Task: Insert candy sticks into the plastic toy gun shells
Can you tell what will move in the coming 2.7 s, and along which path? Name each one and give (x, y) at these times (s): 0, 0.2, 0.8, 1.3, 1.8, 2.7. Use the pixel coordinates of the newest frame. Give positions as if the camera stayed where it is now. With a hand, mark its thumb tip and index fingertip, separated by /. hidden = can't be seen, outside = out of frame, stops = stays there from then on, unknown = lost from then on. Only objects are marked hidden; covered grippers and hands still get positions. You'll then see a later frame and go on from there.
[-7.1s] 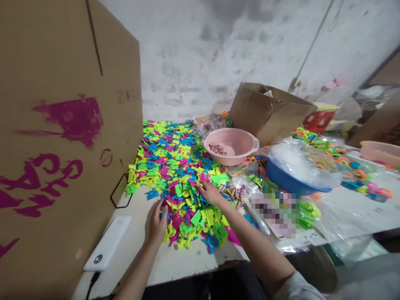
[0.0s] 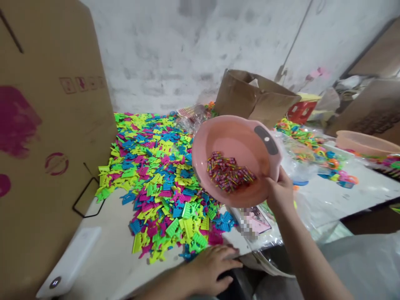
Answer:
pink plastic basin: (234, 161) (238, 165) (228, 168) (233, 166) (235, 159) (261, 132)
batch of candy sticks: (228, 173) (229, 175) (222, 180) (218, 188) (213, 195) (213, 195)
left hand: (230, 284)/(241, 264) (235, 271)/(243, 257) (247, 274)/(256, 260) (244, 256)/(252, 244) (240, 252)/(250, 238) (238, 246)/(244, 236)
right hand: (259, 174)/(262, 160) (262, 182)/(264, 170) (254, 195)/(251, 198) (258, 201)/(258, 187) (262, 199)/(264, 185) (276, 166)/(285, 162)

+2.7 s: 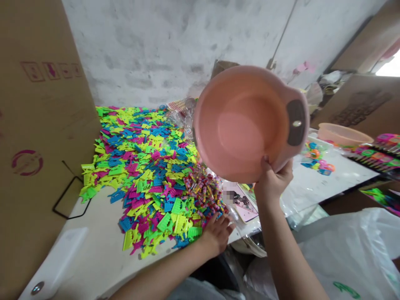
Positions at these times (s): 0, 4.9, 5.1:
pink plastic basin: (249, 123) (195, 144) (195, 144)
right hand: (262, 157)/(271, 152) (388, 284)/(399, 298) (276, 217)/(287, 243)

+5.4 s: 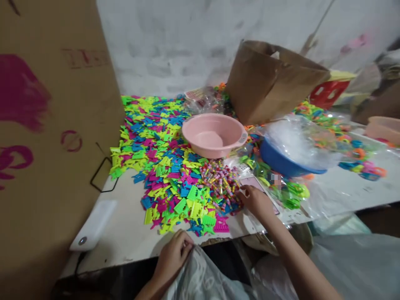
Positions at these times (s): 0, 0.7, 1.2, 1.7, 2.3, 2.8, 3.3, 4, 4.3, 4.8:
green toy gun shell: hidden (178, 202) (171, 197) (178, 217) (174, 227) (173, 226) (174, 235) (112, 221) (123, 223) (128, 222)
candy stick: hidden (211, 222) (210, 215) (198, 212) (189, 218) (185, 225) (186, 229) (121, 208) (124, 209) (127, 209)
left hand: (188, 254)/(193, 257) (181, 207)/(179, 205) (177, 201)/(177, 201) (188, 221)/(181, 216) (189, 230)/(184, 229) (186, 224)/(182, 222) (187, 238)/(184, 240) (117, 225)/(121, 217) (125, 232)/(132, 216) (163, 218)/(167, 216)
right hand: (237, 192)/(239, 192) (216, 225)/(216, 229) (214, 221)/(212, 225) (205, 218)/(201, 215) (199, 224)/(198, 224) (196, 230)/(195, 233) (200, 237)/(198, 244) (220, 211)/(218, 209) (215, 206)/(213, 204) (213, 206)/(212, 205)

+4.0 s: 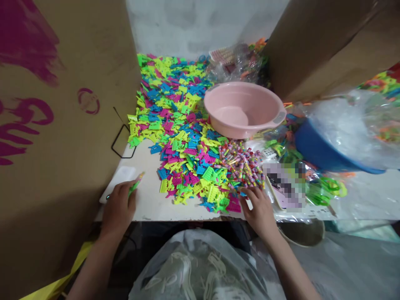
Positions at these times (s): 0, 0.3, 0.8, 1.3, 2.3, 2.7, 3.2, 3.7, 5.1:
green toy gun shell: (133, 187) (143, 190) stops
green toy gun shell: hidden hidden hidden (173, 190) (198, 214) (193, 215) (192, 213) (191, 220) (190, 223)
candy stick: hidden hidden hidden (229, 191) (208, 210) (205, 216) (204, 216) (204, 225) (203, 222)
left hand: (137, 190)/(140, 183) (144, 196)/(150, 183) (179, 190)/(182, 189) (179, 192)/(186, 188) (201, 209)/(196, 204) (201, 209)/(194, 203) (197, 207)/(192, 200) (197, 216)/(191, 208) (194, 222)/(189, 219)
right hand: (237, 194)/(235, 191) (231, 187)/(229, 185) (230, 187)/(229, 186) (230, 194)/(228, 190) (208, 214)/(208, 214) (211, 216)/(210, 215) (207, 217)/(209, 217) (207, 226)/(211, 226) (207, 225)/(207, 232)

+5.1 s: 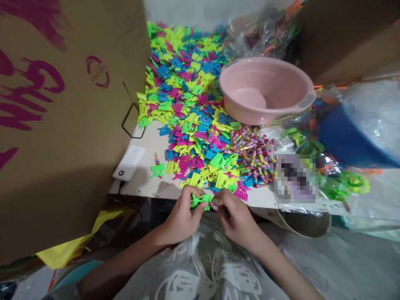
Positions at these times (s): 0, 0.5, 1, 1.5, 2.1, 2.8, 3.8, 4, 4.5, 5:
green toy gun shell: (202, 201) (142, 158) (146, 162) (144, 165) (144, 165) (144, 165) (144, 165) (144, 165) hidden hidden
yellow toy gun shell: hidden hidden (172, 167) (179, 168) (183, 172) (204, 189) (201, 202) (166, 172) (141, 164) (141, 164)
candy stick: (214, 202) (150, 151) (149, 152) (148, 155) (148, 155) (148, 155) (148, 155) (148, 155) hidden hidden
candy stick: hidden hidden hidden hidden (242, 183) (217, 197) (216, 206) (180, 168) (146, 154) (146, 154)
left hand: (202, 202)/(198, 198) (148, 163)/(153, 165) (152, 169)/(155, 163) (182, 171)/(175, 159) (184, 173)/(180, 166) (211, 192)/(205, 183) (207, 205)/(197, 199) (169, 174)/(169, 169) (168, 169)/(169, 164) (186, 172)/(179, 169)
right hand: (215, 206)/(215, 212) (234, 190)/(232, 187) (245, 194)/(241, 191) (252, 180)/(248, 172) (244, 185)/(238, 177) (215, 200)/(218, 199) (217, 209)/(216, 217) (232, 193)/(226, 183) (253, 174)/(259, 174) (255, 176)/(256, 177)

